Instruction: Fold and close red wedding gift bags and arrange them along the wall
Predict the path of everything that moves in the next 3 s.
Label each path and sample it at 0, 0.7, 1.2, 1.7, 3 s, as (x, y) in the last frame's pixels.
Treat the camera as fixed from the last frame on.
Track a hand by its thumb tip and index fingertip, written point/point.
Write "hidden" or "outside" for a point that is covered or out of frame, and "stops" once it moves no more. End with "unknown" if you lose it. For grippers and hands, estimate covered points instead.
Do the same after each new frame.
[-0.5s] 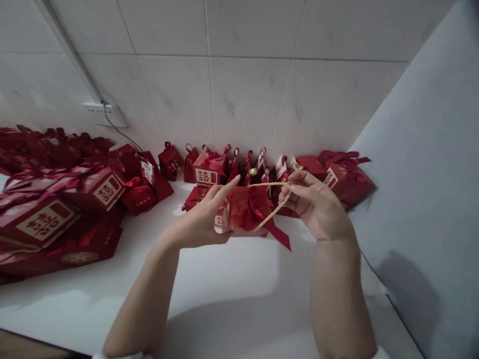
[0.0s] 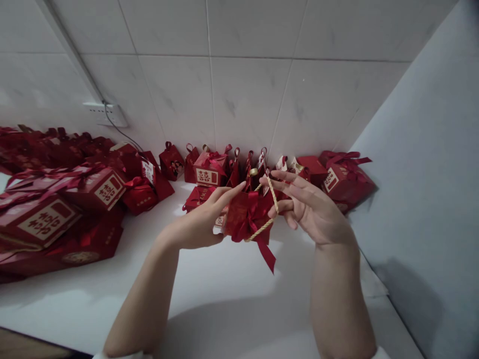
small red gift box with ribbon and gold cord handle: (241, 215) (240, 217) (239, 250) (238, 251) (225, 255)
left hand: (222, 234)/(243, 184) (217, 230)/(243, 193) (219, 259)/(248, 218) (223, 236)/(227, 221) (218, 225)/(213, 215)
right hand: (287, 185)/(272, 173) (279, 192)/(270, 183) outside/(446, 232) unknown

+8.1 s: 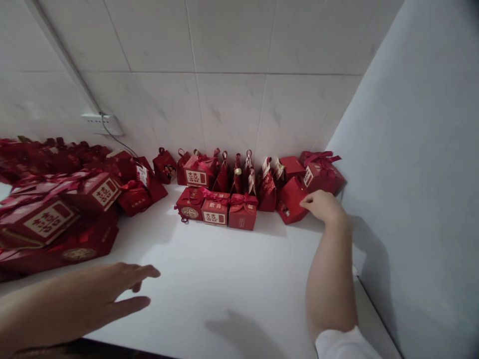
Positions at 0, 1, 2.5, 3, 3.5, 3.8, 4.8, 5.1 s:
red gift bag with clear window and loop tab: (293, 200) (260, 197) (238, 200) (221, 175) (218, 193) (234, 202) (234, 235) (224, 223)
left hand: (143, 292)/(150, 270) (238, 218)/(241, 195) (206, 173)/(219, 173) (161, 161)/(195, 155) (186, 180)/(194, 153) (199, 180)/(209, 176) (237, 211)/(230, 218) (223, 186)/(223, 193)
right hand: (303, 204)/(301, 207) (272, 181)/(276, 172) (268, 194)/(269, 202) (248, 185)/(250, 199) (248, 190)/(250, 196) (258, 180)/(254, 181) (235, 191)/(235, 205) (242, 188)/(233, 190)

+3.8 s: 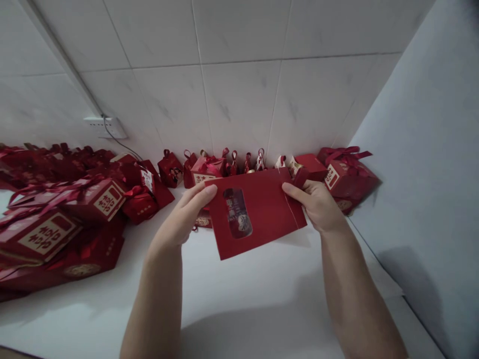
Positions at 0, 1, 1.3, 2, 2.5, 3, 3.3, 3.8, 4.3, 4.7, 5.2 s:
red gift bag with clear window and loop tab: (254, 211) (257, 253) (244, 239) (254, 201) (257, 185) (252, 185) (246, 187) (245, 190) (242, 185) stops
left hand: (213, 186)/(222, 181) (259, 223)/(249, 230) (241, 193)/(240, 200) (227, 176)/(236, 177) (239, 181)/(242, 177) (231, 180)/(238, 179) (233, 187)/(226, 176) (252, 198)/(243, 179) (226, 182)/(240, 185) (226, 189)/(240, 181) (228, 189)/(245, 181)
right hand: (283, 184)/(276, 185) (255, 199)/(254, 214) (264, 195)/(251, 196) (266, 183)/(253, 185) (278, 178)/(269, 173) (269, 180)/(256, 178) (266, 185)/(254, 173) (260, 193)/(261, 167) (267, 184)/(270, 166) (266, 184)/(263, 168) (264, 185)/(261, 169)

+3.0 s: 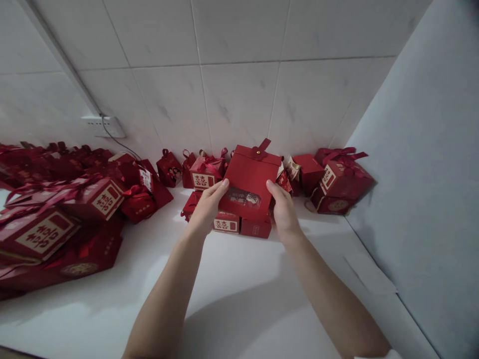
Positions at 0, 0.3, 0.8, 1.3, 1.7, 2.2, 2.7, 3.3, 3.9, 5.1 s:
red gift bag with clear window and loop tab: (250, 184) (244, 186) (244, 189) (241, 185) (239, 189) (240, 188) (239, 189) (242, 186) (237, 214) (242, 250)
left hand: (230, 179)/(237, 179) (232, 186)/(225, 176) (251, 197)/(241, 179) (225, 182)/(238, 185) (225, 188)/(238, 181) (227, 188)/(243, 181) (224, 189)/(235, 182) unknown
right hand: (267, 180)/(255, 178) (264, 184)/(253, 173) (258, 193)/(259, 167) (265, 183)/(269, 166) (264, 183)/(261, 168) (262, 184)/(260, 169) (263, 186)/(259, 171) (264, 187)/(271, 199) (257, 199)/(258, 203) (252, 207)/(244, 204)

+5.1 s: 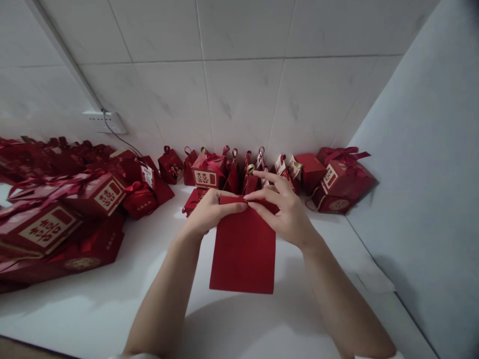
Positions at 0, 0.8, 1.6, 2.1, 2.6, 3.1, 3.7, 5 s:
red gift bag with clear window and loop tab: (244, 246) (249, 254) (253, 240) (254, 242) (249, 247) (252, 252) (253, 253) (237, 213)
left hand: (248, 204)/(248, 206) (254, 211)/(254, 212) (254, 211)/(247, 213) (248, 213)/(247, 219) (246, 218)/(251, 217) (256, 224)/(249, 224) (263, 228)/(250, 231) (217, 171)/(220, 177)
right hand: (254, 204)/(246, 201) (263, 206)/(247, 199) (257, 208)/(257, 207) (258, 212)/(257, 213) (261, 219)/(259, 218) (258, 219)/(257, 218) (252, 211)/(249, 210) (247, 208)/(243, 196)

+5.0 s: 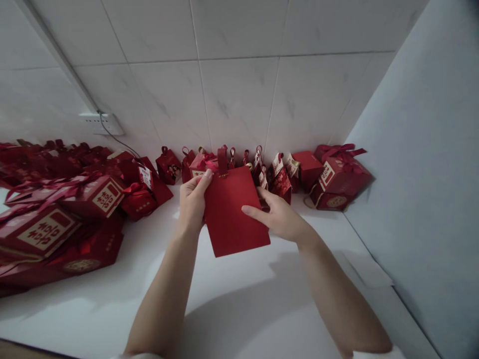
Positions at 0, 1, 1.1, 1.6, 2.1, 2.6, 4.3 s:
red gift bag with clear window and loop tab: (235, 211) (239, 228) (239, 228) (238, 218) (239, 225) (241, 222) (254, 195)
left hand: (214, 170)/(217, 177) (225, 180)/(227, 184) (226, 180)/(225, 187) (222, 177)/(220, 184) (226, 179)/(224, 188) (241, 191)/(234, 181) (227, 185)/(242, 193)
right hand: (244, 207)/(241, 195) (248, 210)/(249, 226) (247, 211)/(248, 226) (244, 207)/(248, 175) (240, 211)/(229, 188) (244, 204)/(248, 168) unknown

